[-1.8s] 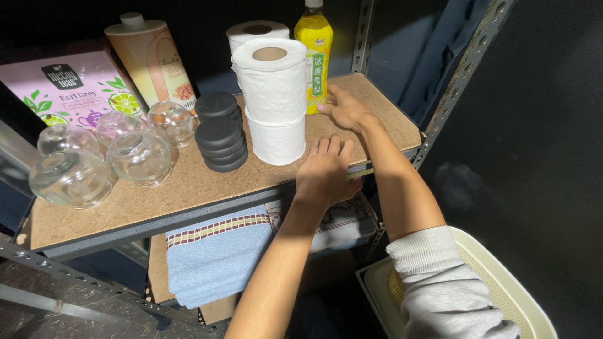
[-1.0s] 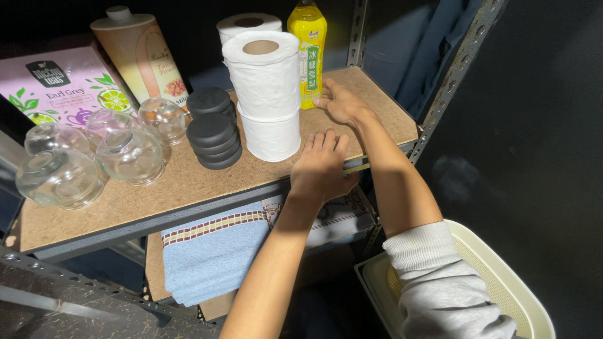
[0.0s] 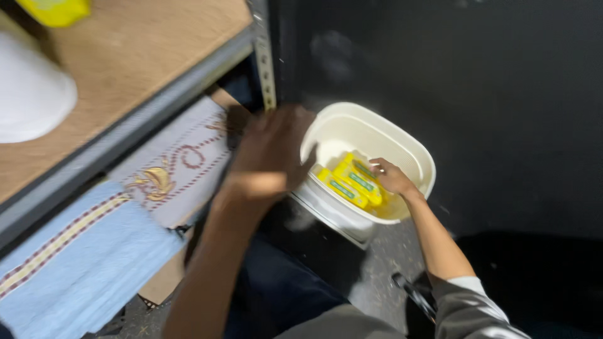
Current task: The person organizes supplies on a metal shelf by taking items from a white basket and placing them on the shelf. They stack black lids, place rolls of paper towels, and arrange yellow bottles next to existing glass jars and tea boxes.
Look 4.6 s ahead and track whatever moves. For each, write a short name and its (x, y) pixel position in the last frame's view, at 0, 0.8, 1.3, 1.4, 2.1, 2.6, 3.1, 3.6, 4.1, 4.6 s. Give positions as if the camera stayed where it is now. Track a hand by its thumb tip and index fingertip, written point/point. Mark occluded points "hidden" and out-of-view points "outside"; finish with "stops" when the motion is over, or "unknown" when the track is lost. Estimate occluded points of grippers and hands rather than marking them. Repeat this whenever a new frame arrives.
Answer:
yellow drink bottle with green label: (358, 177) (361, 162) (372, 192) (347, 200) outside outside outside outside outside outside
left hand: (317, 147)/(310, 117) (373, 215)/(374, 191) (363, 219)/(354, 180) (349, 225)/(335, 189) (144, 21)/outside (126, 24)/outside (91, 8)/outside (93, 17)/(95, 15) (91, 14)/(88, 15) (262, 115)/(252, 93)
right hand: (370, 167)/(368, 161) (355, 176)/(374, 170) (381, 209)/(377, 178) (357, 216)/(343, 178) outside outside outside outside (71, 12)/outside (244, 91)/(217, 61)

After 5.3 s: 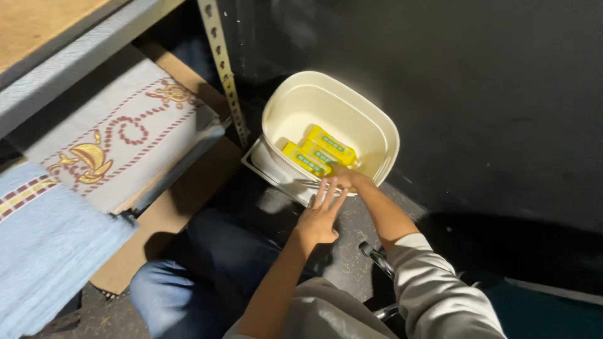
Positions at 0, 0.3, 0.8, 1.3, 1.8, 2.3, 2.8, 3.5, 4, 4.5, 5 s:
yellow drink bottle with green label: (319, 155) (315, 147) (342, 194) (159, 77) outside outside outside outside outside outside outside
left hand: (332, 233)/(346, 191) (328, 207)/(340, 179) (326, 222)/(317, 177) (191, 200)/(147, 99) outside (78, 18)/outside (104, 5)/outside (85, 10)/outside (65, 12)/outside (63, 15)/outside (75, 19)/outside
right hand: (317, 181)/(325, 165) (319, 155)/(334, 146) (352, 221)/(372, 184) (183, 163)/(216, 96) outside outside outside outside outside outside outside

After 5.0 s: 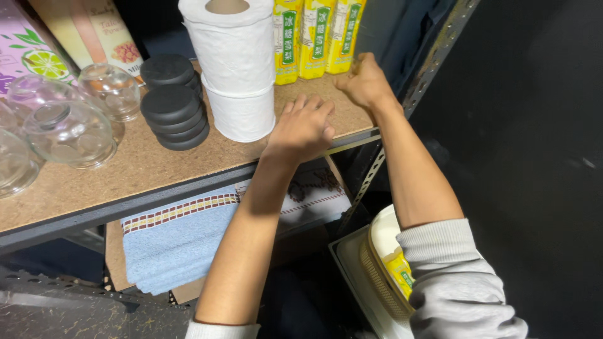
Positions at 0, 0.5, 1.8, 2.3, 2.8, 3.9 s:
yellow drink bottle with green label: hidden (440, 284) (436, 263) (431, 254) (395, 114) (293, 59)
left hand: (328, 130)/(329, 114) (328, 146)/(337, 123) outside/(445, 311) (396, 273)/(400, 222) (364, 147)/(338, 126) (317, 84)/(285, 66)
right hand: (332, 80)/(360, 56) (416, 220)/(413, 202) (433, 266)/(455, 268) (445, 280)/(465, 249) (354, 151)/(399, 110) (303, 74)/(311, 50)

